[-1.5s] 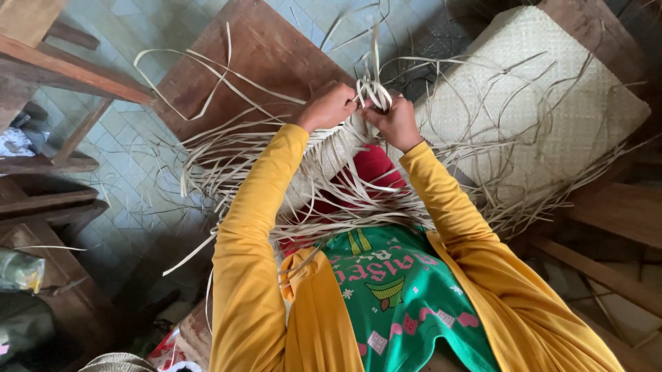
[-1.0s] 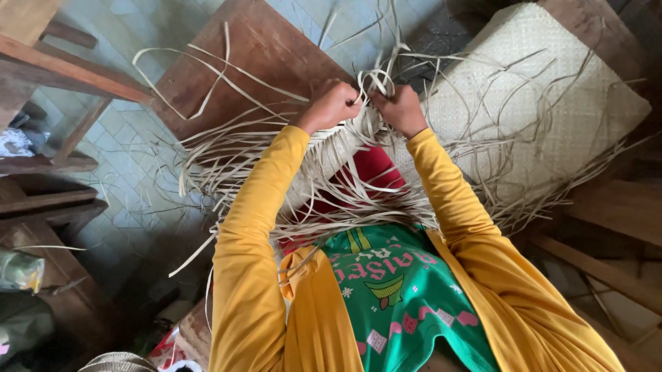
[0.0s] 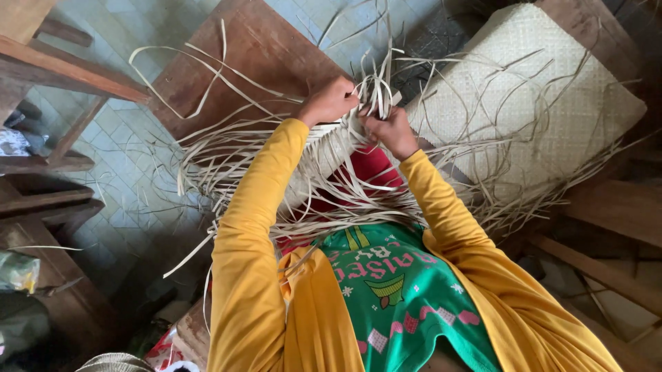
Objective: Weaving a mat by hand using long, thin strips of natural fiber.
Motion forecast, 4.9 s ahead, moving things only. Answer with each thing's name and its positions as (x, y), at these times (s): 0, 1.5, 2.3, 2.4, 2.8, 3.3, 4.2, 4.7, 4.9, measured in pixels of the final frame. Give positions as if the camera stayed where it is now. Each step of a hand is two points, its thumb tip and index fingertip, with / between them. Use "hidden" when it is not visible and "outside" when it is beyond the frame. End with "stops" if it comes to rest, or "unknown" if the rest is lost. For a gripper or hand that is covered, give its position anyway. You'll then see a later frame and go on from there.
partly woven fiber mat with loose strips: (327, 153) (331, 153) (332, 155) (332, 153) (333, 153) (337, 152) (337, 154) (341, 149) (343, 147)
left hand: (355, 102)/(346, 109) (362, 106)/(354, 109) (367, 101)/(358, 107) (368, 103)/(358, 108) (374, 96)/(369, 99) (378, 86)/(377, 78) (398, 54)/(394, 59) unknown
right hand: (358, 123)/(359, 118) (366, 95)/(373, 100) (365, 113)/(381, 107) (363, 113)/(374, 112) (368, 111)/(370, 115) (389, 91)/(392, 86) (385, 101)/(387, 94) (416, 147)/(410, 150) (441, 155)/(442, 160)

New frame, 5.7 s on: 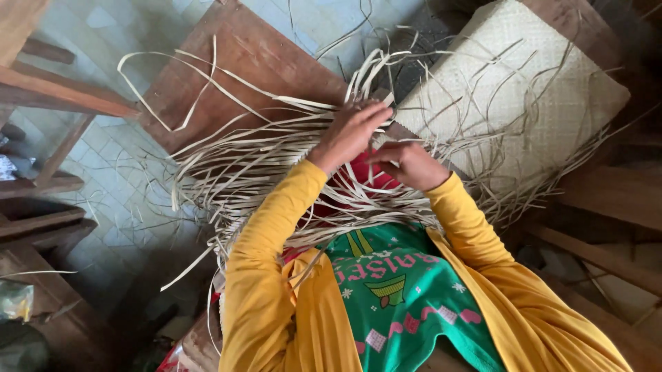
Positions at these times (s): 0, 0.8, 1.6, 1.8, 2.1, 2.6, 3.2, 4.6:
partly woven fiber mat with loose strips: (325, 174) (329, 162) (310, 164) (314, 165) (312, 165) (318, 167) stops
left hand: (363, 129)/(393, 112) (356, 105)/(357, 103) (371, 141)/(366, 137) (401, 194)/(399, 193) (437, 231)/(432, 233) (319, 125)/(320, 124) (324, 120)/(315, 115) (340, 114)/(337, 114)
right hand: (378, 164)/(366, 163) (365, 108)/(358, 101) (356, 113)/(355, 107) (355, 105)/(358, 102) (352, 106)/(355, 108) (361, 112)/(366, 110) (355, 120)/(346, 116) (351, 117)/(351, 118)

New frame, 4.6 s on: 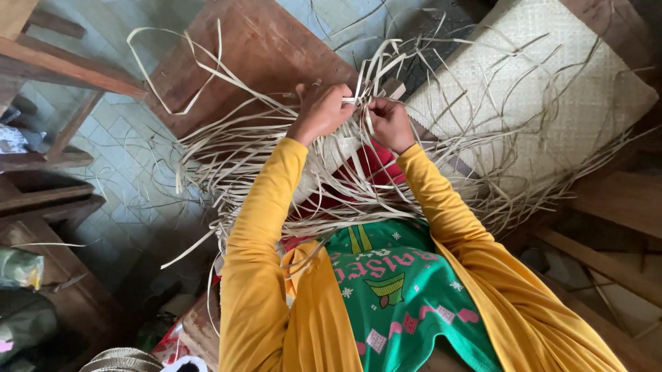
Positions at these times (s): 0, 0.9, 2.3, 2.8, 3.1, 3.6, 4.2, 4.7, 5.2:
left hand: (351, 106)/(348, 105) (349, 104)/(340, 108) (372, 95)/(379, 95) (385, 43)/(381, 61) (405, 101)/(406, 97) (381, 87)/(376, 84) (369, 94)/(363, 89) (383, 98)/(372, 90) (370, 94)/(364, 90)
right hand: (362, 109)/(362, 109) (592, 146)/(603, 132) (371, 102)/(369, 97) (373, 101)/(371, 99) (372, 101)/(374, 105) (371, 101)/(374, 107) (373, 98)/(373, 103) (378, 98)/(374, 97) (375, 96)/(374, 95)

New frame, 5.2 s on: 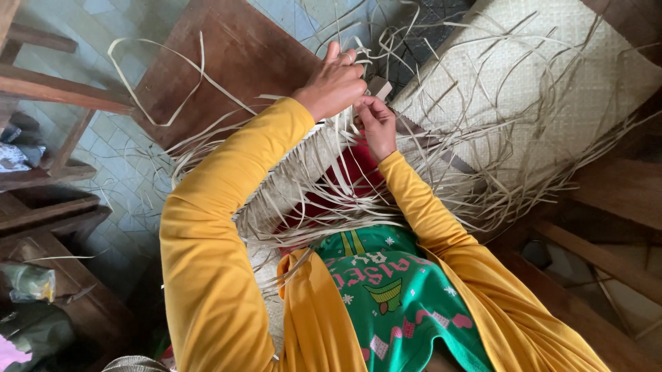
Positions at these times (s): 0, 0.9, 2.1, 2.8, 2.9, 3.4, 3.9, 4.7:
left hand: (352, 100)/(346, 96) (340, 104)/(356, 97) (278, 104)/(297, 82) (355, 106)/(346, 102) (350, 107)/(343, 105) (352, 101)/(345, 107) (354, 102)/(343, 105) (350, 101)/(330, 100)
right hand: (357, 103)/(356, 101) (361, 103)/(357, 102) (362, 104)/(361, 109) (358, 107)/(357, 105) (359, 107)/(358, 105) (364, 103)/(367, 100) (355, 118)/(353, 119) unknown

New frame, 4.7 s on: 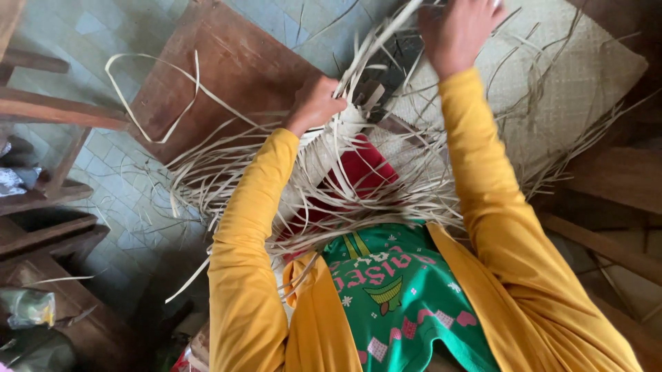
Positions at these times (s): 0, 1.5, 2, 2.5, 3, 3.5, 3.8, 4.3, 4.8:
left hand: (346, 101)/(327, 101) (349, 95)/(335, 95) (340, 99)/(324, 102) (332, 111)/(325, 104) (325, 107)/(320, 103) (313, 106)/(318, 109) stops

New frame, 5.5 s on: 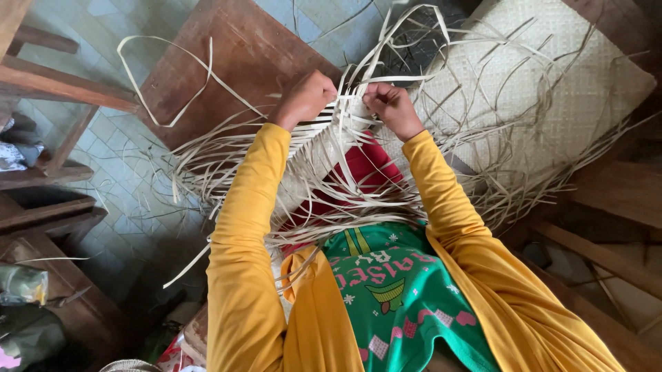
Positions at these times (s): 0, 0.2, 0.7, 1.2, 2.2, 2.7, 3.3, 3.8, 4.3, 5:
partly woven fiber mat with loose strips: (317, 157) (316, 157) (318, 154) (321, 157) (325, 160) (328, 154) stops
left hand: (331, 93)/(329, 108) (334, 94)/(336, 103) (332, 94)/(331, 91) (351, 86)/(346, 74) (355, 113)/(354, 117) (354, 97)/(359, 92) (360, 95)/(356, 98) (359, 96)/(361, 94) (360, 103)/(358, 97) (362, 95)/(362, 97)
right hand: (363, 98)/(360, 95) (368, 95)/(361, 87) (361, 98)/(358, 93) (358, 104)/(361, 98) (358, 108)/(363, 98) (362, 103)/(366, 108) (359, 105)/(359, 101) (357, 105)/(360, 99) (359, 102)/(363, 100) (369, 101)/(366, 99)

